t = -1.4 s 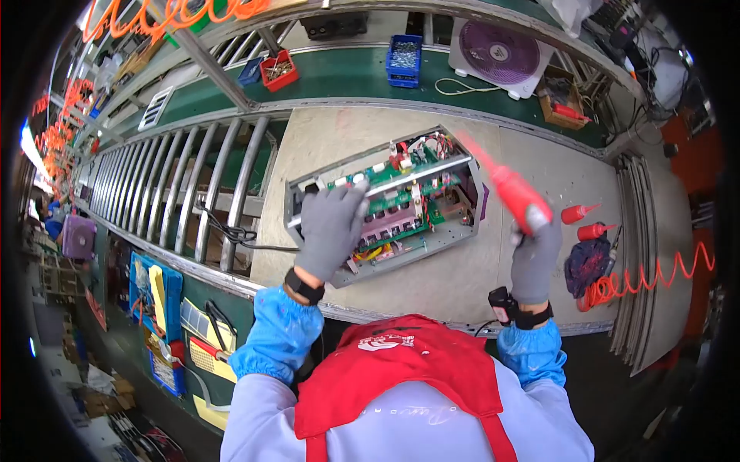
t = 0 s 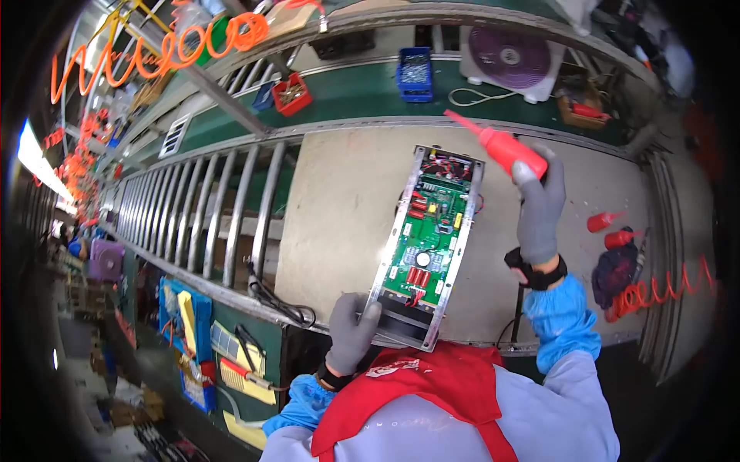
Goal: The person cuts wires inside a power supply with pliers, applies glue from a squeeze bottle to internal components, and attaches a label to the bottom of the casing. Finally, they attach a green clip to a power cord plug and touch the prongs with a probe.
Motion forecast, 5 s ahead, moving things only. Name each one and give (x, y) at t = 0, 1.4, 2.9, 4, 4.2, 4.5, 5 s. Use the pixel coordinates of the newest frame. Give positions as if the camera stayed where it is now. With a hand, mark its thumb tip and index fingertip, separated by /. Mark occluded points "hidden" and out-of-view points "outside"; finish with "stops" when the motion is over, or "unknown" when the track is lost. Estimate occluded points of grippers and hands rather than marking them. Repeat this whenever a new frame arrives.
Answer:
open metal power supply unit: (425, 246) (412, 244) (418, 248) (428, 249) (427, 250) (420, 258) (416, 263)
red glue squeeze bottle: (509, 151) (371, 220) (387, 214) (540, 296) (513, 360) (421, 404) (388, 399)
left hand: (376, 307)/(369, 305) (378, 314)/(364, 301) (378, 313)/(368, 301) (384, 294)/(373, 292) (385, 295)/(372, 290) (385, 303)/(372, 293) (381, 305)/(371, 293)
right hand: (517, 166)/(525, 151) (413, 232)/(424, 208) (420, 217)/(443, 197) (549, 291)/(539, 273) (509, 356)/(529, 332) (430, 390)/(456, 386) (412, 377)/(438, 377)

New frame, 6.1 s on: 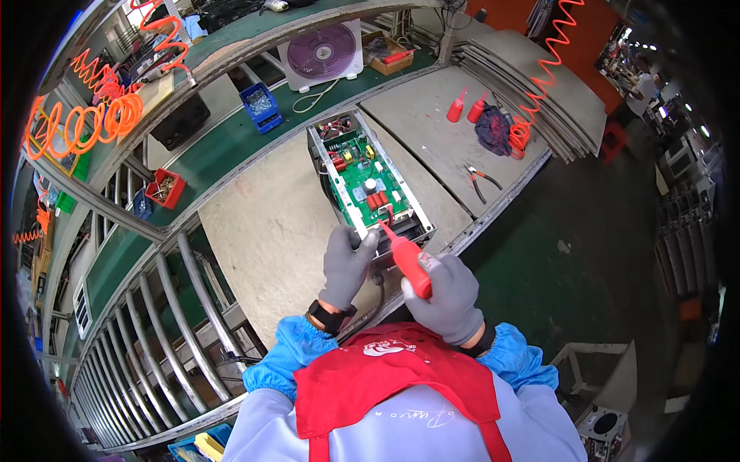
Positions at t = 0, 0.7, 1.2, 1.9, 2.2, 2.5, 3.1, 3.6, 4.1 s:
open metal power supply unit: (368, 187) (364, 185) (371, 215) (358, 192) (357, 209) (373, 246) (344, 186) (325, 186) (325, 186)
red glue squeeze bottle: (410, 263) (386, 255) (395, 252) (517, 192) (509, 155) (500, 162) stops
left hand: (374, 234)/(358, 237) (367, 245)/(358, 239) (369, 246)/(358, 238) (372, 226)/(349, 215) (364, 223)/(350, 218) (366, 222)/(351, 220) (373, 198)/(359, 197) (349, 268)/(345, 269) (340, 439)/(339, 439)
right hand: (412, 279)/(423, 255) (387, 271)/(392, 247) (397, 264)/(409, 241) (530, 190)/(522, 194) (510, 162)/(512, 157) (455, 195)/(446, 195) (419, 180)/(414, 179) (416, 193)/(415, 199) (424, 297)/(412, 290)

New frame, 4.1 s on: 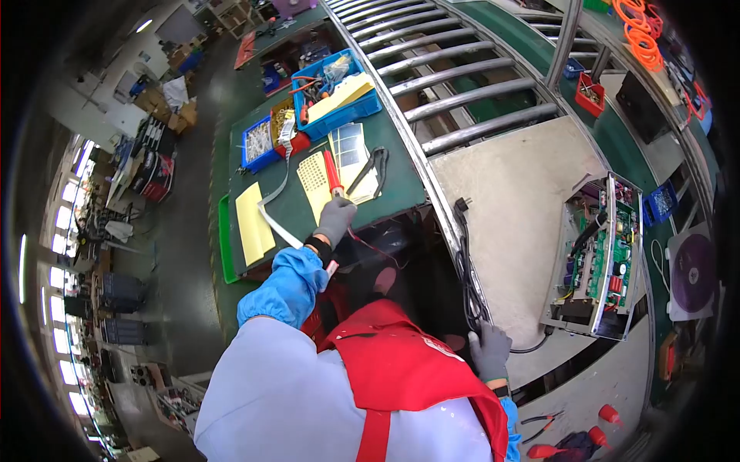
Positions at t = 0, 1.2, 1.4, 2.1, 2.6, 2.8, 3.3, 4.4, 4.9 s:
metal tweezers: hidden (315, 204) (321, 198) (315, 193) (378, 205) (463, 296) (543, 325) (551, 318) hidden
left hand: (354, 206)/(353, 205) (309, 204)/(311, 199) (300, 207)/(303, 195) (307, 215)/(312, 201) (319, 206)/(320, 200) (353, 202)/(359, 196) (524, 304)/(540, 295) (540, 313)/(555, 303) (608, 274)/(598, 239)
right hand: (475, 334)/(485, 325) (318, 206)/(324, 204) (322, 201)/(325, 202) (319, 194)/(322, 198) (378, 219)/(384, 215) (462, 302)/(471, 297) (533, 335)/(538, 332) (541, 327)/(548, 325) (590, 377)/(592, 373)

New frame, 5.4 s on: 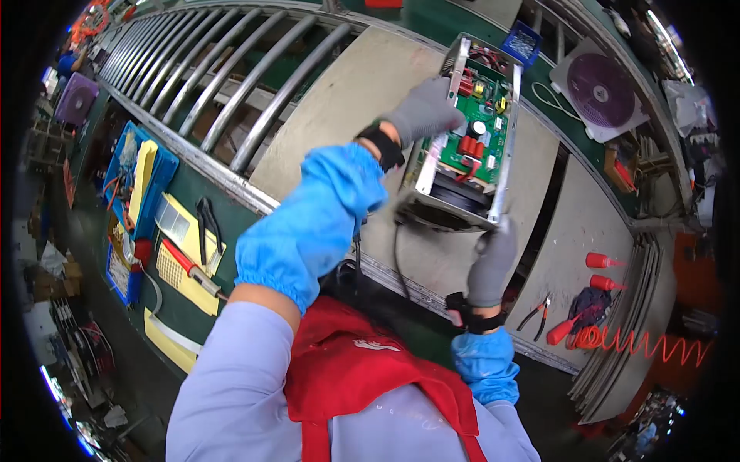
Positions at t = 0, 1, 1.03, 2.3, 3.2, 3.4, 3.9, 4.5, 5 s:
open metal power supply unit: (465, 136) (450, 141) (450, 141) (450, 141) (450, 141) (450, 141) (450, 141) (450, 141) (452, 133)
metal tweezers: hidden (201, 322) (199, 325) (209, 326) hidden hidden (202, 331) (526, 325) (641, 284)
long strip of barcode labels: (157, 303) (157, 303) (157, 303) (161, 313) (159, 312) (159, 313) (155, 317) hidden hidden
small barcode sticker: hidden hidden hidden hidden hidden (204, 331) (193, 328) (533, 306) (633, 271)
left hand: (463, 124)/(454, 100) (187, 353)/(179, 355) (189, 351)/(182, 354) (212, 345)/(204, 330) (214, 347)/(207, 330) (214, 348)/(207, 330) (211, 347)/(204, 332) (304, 321)/(305, 283) (459, 196)/(448, 176)
right hand: (509, 222)/(494, 221) (208, 331)/(208, 326) (205, 335)/(205, 329) (209, 329)/(214, 322) (205, 330)/(212, 326) (206, 329)/(213, 325) (209, 337)/(211, 334) (518, 342)/(521, 328) (646, 281)/(645, 280)

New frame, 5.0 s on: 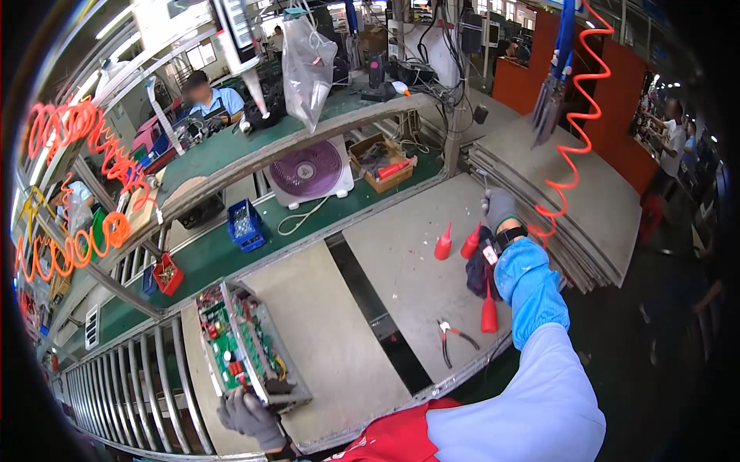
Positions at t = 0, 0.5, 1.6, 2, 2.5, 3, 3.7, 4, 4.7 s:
open metal power supply unit: (249, 346) (249, 346) (250, 344) (253, 338) (254, 336) (254, 335) (255, 338) (246, 333) (236, 357)
metal tweezers: (486, 199) (480, 154) (310, 388) (293, 396) (292, 392) (290, 392) (330, 387) (346, 391) (326, 395)
small barcode sticker: (445, 229) (478, 141) (294, 383) (280, 392) (273, 393) (272, 394) hidden hidden hidden
left hand: (246, 397)/(240, 391) (247, 390)/(244, 386) (258, 413)/(249, 393) (262, 415)/(246, 392) (271, 410)/(248, 391) (268, 407)/(254, 394) (272, 393)/(259, 397) (283, 364)/(256, 356) (205, 407)/(202, 393)
right hand: (486, 190)/(484, 192) (480, 155)/(475, 161) (323, 394)/(315, 390) (302, 402)/(293, 397) (298, 397)/(293, 390) (297, 396)/(291, 391) (339, 396)/(332, 388) (356, 399)/(351, 395) (335, 403)/(330, 399)

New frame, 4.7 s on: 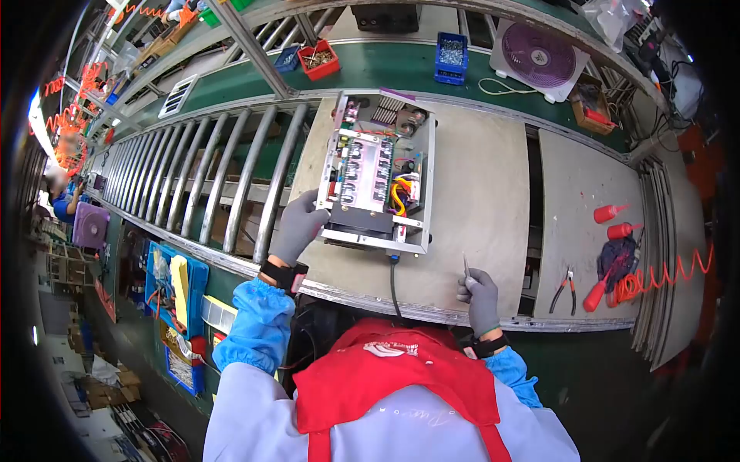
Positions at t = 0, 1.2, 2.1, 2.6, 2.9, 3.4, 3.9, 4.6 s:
open metal power supply unit: (377, 173) (409, 193) (386, 200) stops
metal tweezers: (466, 267) (486, 281) (257, 345) (237, 333) (236, 334) (198, 323) (277, 330) (394, 261)
silver specification label: hidden hidden hidden (235, 327) (235, 327) (197, 316) (265, 307) (379, 279)
left hand: (328, 215)/(328, 196) (413, 255)/(393, 213) (250, 338)/(234, 328) (260, 349)/(244, 336) (261, 349)/(248, 336) (250, 346)/(242, 338) (243, 316)/(252, 312) (365, 289)/(376, 283)
right hand: (470, 280)/(465, 272) (491, 290)/(483, 283) (266, 354)/(264, 347) (239, 334)/(245, 333) (236, 334)/(243, 331) (204, 329)/(203, 324) (291, 344)/(283, 332) (406, 243)/(377, 263)

